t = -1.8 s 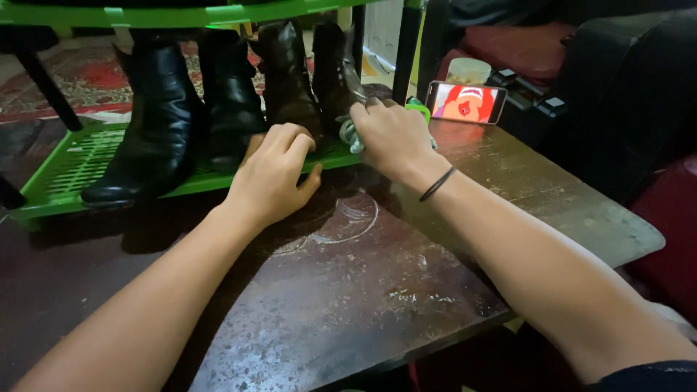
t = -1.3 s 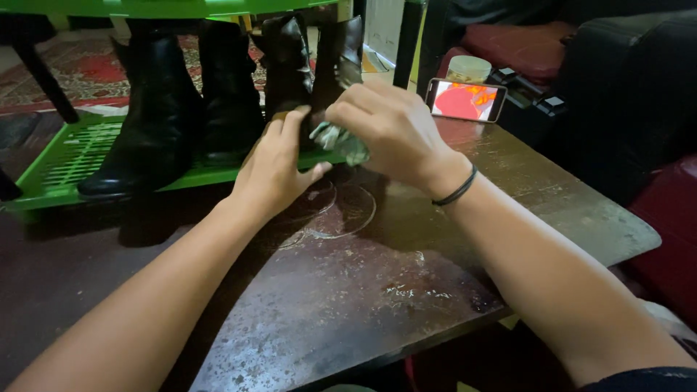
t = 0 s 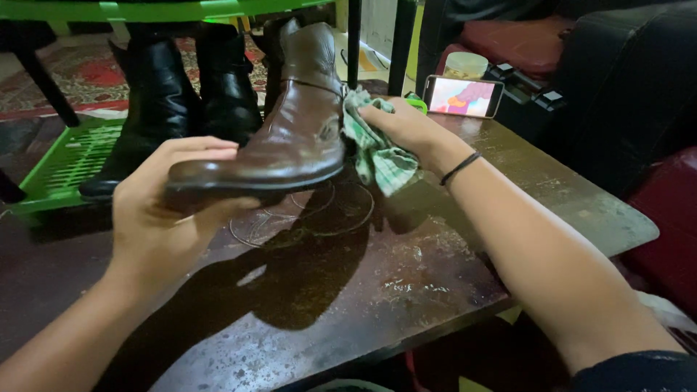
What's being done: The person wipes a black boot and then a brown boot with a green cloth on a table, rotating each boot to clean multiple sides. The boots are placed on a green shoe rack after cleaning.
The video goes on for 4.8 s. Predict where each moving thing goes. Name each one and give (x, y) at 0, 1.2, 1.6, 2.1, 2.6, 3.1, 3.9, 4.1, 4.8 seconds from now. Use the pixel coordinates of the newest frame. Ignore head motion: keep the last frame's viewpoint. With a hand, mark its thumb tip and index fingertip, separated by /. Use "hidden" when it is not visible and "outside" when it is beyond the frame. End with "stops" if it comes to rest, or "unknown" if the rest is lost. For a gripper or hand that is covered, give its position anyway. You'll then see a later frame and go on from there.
brown leather boot with buckles: (292, 136) (256, 181) (257, 190) (279, 170) (243, 201) (247, 199) (265, 178) (273, 153) (273, 146)
green checked cloth: (378, 147) (310, 147) (330, 136) (262, 192) (287, 143) (291, 145) (256, 185) (238, 218) (249, 199)
left hand: (251, 205)/(234, 159) (182, 252)/(195, 214) (207, 252)/(209, 199) (211, 241)/(210, 195) (213, 238)/(213, 195) (214, 238)/(207, 194) (217, 241)/(209, 200) stops
right hand: (360, 114)/(361, 130) (313, 179)/(295, 131) (341, 116)/(338, 90) (275, 243)/(246, 218) (279, 165)/(270, 158) (298, 160)/(272, 141) (272, 184)/(250, 172) (259, 233)/(227, 211) (270, 203)/(251, 198)

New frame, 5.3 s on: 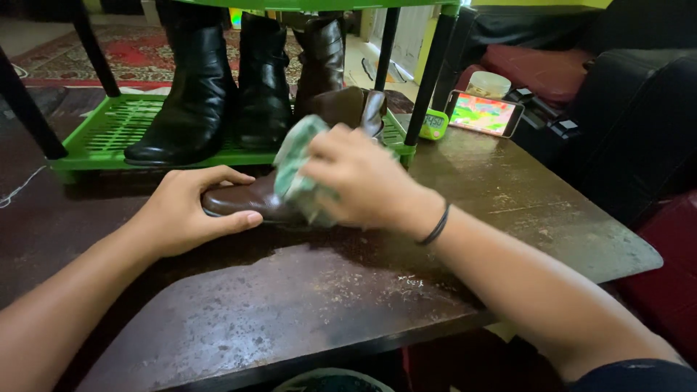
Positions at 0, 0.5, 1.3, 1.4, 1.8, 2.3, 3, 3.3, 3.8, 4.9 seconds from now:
brown leather boot with buckles: (316, 158) (303, 169) (299, 171) (294, 179) (295, 177) (326, 137) (327, 138) (303, 173) (323, 149) (305, 167)
green checked cloth: (300, 169) (344, 128) (324, 135) (307, 143) (314, 152) (284, 192) (277, 186) (324, 145) (270, 196) (343, 147)
right hand: (313, 187)/(305, 174) (351, 136)/(347, 118) (351, 134)/(328, 129) (329, 150)/(308, 148) (335, 147)/(318, 143) (306, 196)/(283, 194) (312, 198)/(288, 195) (346, 136)/(334, 133) (302, 212)/(275, 196) (361, 152)/(349, 131)

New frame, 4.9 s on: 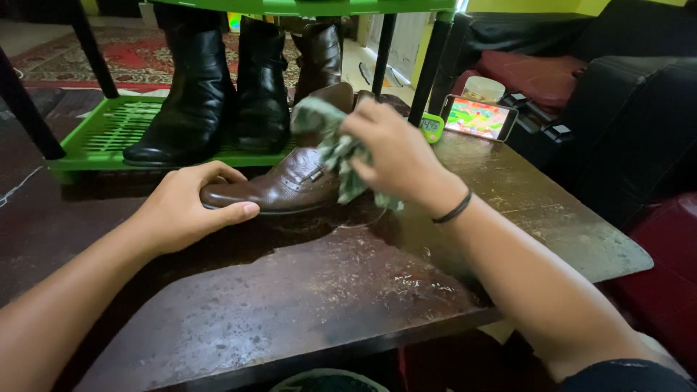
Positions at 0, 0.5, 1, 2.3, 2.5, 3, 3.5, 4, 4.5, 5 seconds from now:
brown leather boot with buckles: (303, 169) (301, 164) (299, 163) (298, 164) (291, 171) (298, 165) (299, 164) (289, 169) (299, 166) (302, 165)
green checked cloth: (341, 149) (352, 141) (353, 143) (347, 144) (317, 181) (337, 157) (339, 154) (314, 180) (351, 150) (354, 143)
right hand: (358, 155)/(347, 134) (354, 144)/(355, 107) (356, 138)/(366, 127) (355, 142)/(359, 127) (325, 178)/(326, 163) (343, 149)/(348, 135) (347, 144)/(347, 130) (319, 177)/(317, 157) (358, 135)/(359, 113) (355, 130)/(355, 121)

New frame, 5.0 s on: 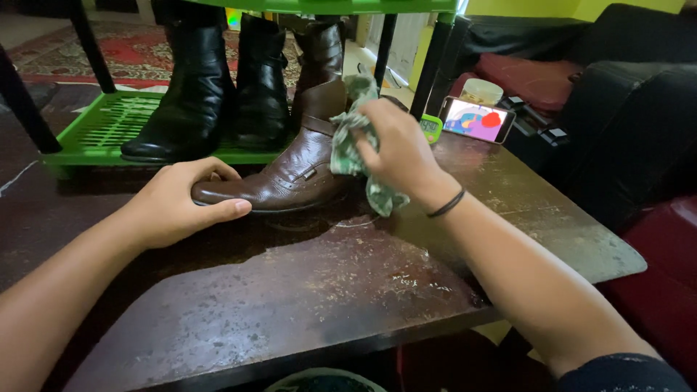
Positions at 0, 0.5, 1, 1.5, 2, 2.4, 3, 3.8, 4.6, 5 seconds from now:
green checked cloth: (355, 142) (327, 154) (378, 153) (385, 147) (399, 177) (392, 168) (400, 175) (387, 158) (394, 161) (389, 145)
left hand: (242, 210)/(233, 185) (241, 213)/(232, 183) (242, 209)/(234, 185) (243, 212)/(234, 183) (243, 213)/(233, 185) (242, 214)/(233, 186) (241, 214)/(232, 186) (244, 217)/(234, 185) (244, 223)/(236, 187) (244, 226)/(235, 187)
right hand: (356, 128)/(356, 119) (340, 153)/(326, 131) (377, 127)/(376, 111) (388, 113)/(387, 102) (391, 143)/(384, 138) (386, 131)/(383, 133) (389, 141)/(389, 146) (384, 122)/(379, 122) (391, 128)/(389, 126) (395, 111)/(388, 113)

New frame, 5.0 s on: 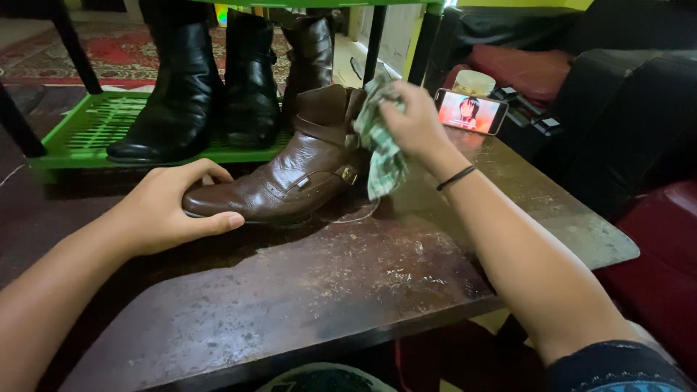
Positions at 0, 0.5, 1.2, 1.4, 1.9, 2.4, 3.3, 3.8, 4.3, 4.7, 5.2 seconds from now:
brown leather boot with buckles: (298, 167) (298, 166) (297, 166) (299, 169) (295, 171) (292, 173) (285, 179) (304, 153) (302, 159) (319, 137) (324, 143)
green checked cloth: (380, 139) (359, 138) (377, 143) (367, 110) (322, 128) (318, 134) (304, 147) (277, 184) (279, 181) (265, 206) (265, 211)
left hand: (234, 226)/(224, 186) (234, 224)/(225, 186) (235, 224)/(225, 188) (235, 227)/(225, 189) (236, 226)/(225, 190) (236, 225)/(224, 188) (237, 226)/(226, 189) (236, 230)/(225, 190) (241, 227)/(230, 184) (244, 232)/(229, 186) (249, 234)/(238, 183)
right hand: (385, 104)/(378, 107) (358, 115)/(355, 102) (377, 118)/(372, 90) (365, 94)/(367, 55) (351, 130)/(319, 104) (340, 129)/(315, 106) (333, 138)/(300, 123) (292, 181)/(270, 167) (296, 166)/(273, 149) (274, 199)/(244, 187) (281, 206)/(246, 198)

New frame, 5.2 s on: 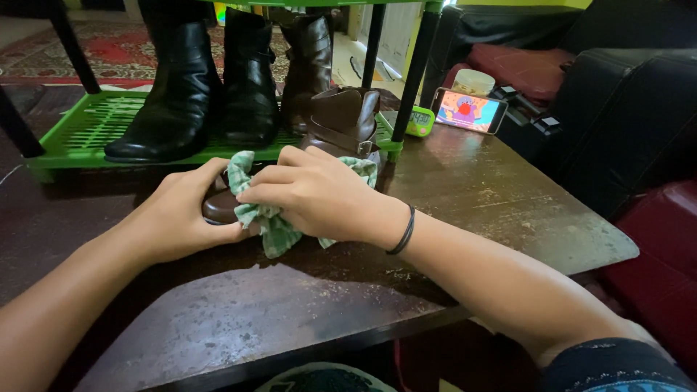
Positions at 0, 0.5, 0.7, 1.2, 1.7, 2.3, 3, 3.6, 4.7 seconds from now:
brown leather boot with buckles: (323, 142) (326, 145) (327, 134) (325, 145) (327, 132) (328, 130) (319, 130) (307, 132) (290, 166)
green checked cloth: (265, 209) (264, 212) (271, 206) (265, 210) (276, 203) (278, 201) (281, 194) (301, 187) (325, 179)
left hand: (249, 233)/(238, 182) (251, 235)/(241, 180) (252, 234)/(240, 175) (250, 235)/(245, 174) (254, 233)/(240, 167) (254, 232)/(240, 164) (249, 214)/(231, 165) (248, 212)/(232, 167) (247, 206)/(232, 166)
right hand: (281, 204)/(246, 196) (274, 212)/(250, 202) (279, 196)/(257, 182) (288, 208)/(247, 200) (292, 191)/(264, 183) (294, 179)/(263, 180) (301, 185)/(274, 178) (320, 185)/(296, 161) (332, 172)/(331, 162)

